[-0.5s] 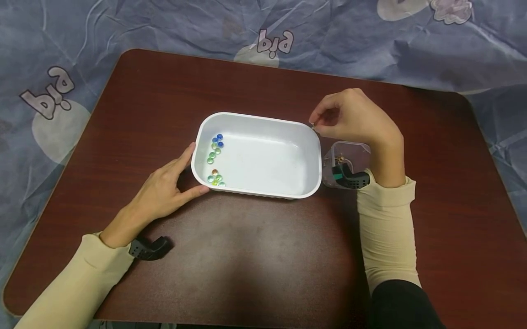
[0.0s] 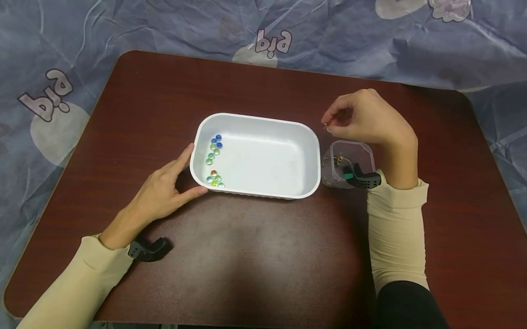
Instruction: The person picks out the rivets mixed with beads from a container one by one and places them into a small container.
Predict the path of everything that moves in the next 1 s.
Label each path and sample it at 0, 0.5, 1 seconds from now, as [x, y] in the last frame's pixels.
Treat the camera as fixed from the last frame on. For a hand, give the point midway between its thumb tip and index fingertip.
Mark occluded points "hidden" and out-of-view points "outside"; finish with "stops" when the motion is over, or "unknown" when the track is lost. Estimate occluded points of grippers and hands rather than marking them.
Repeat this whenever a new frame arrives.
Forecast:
small metal rivet: [325, 125] [338, 126] [352, 127]
right hand: [336, 126] [348, 128] [363, 128]

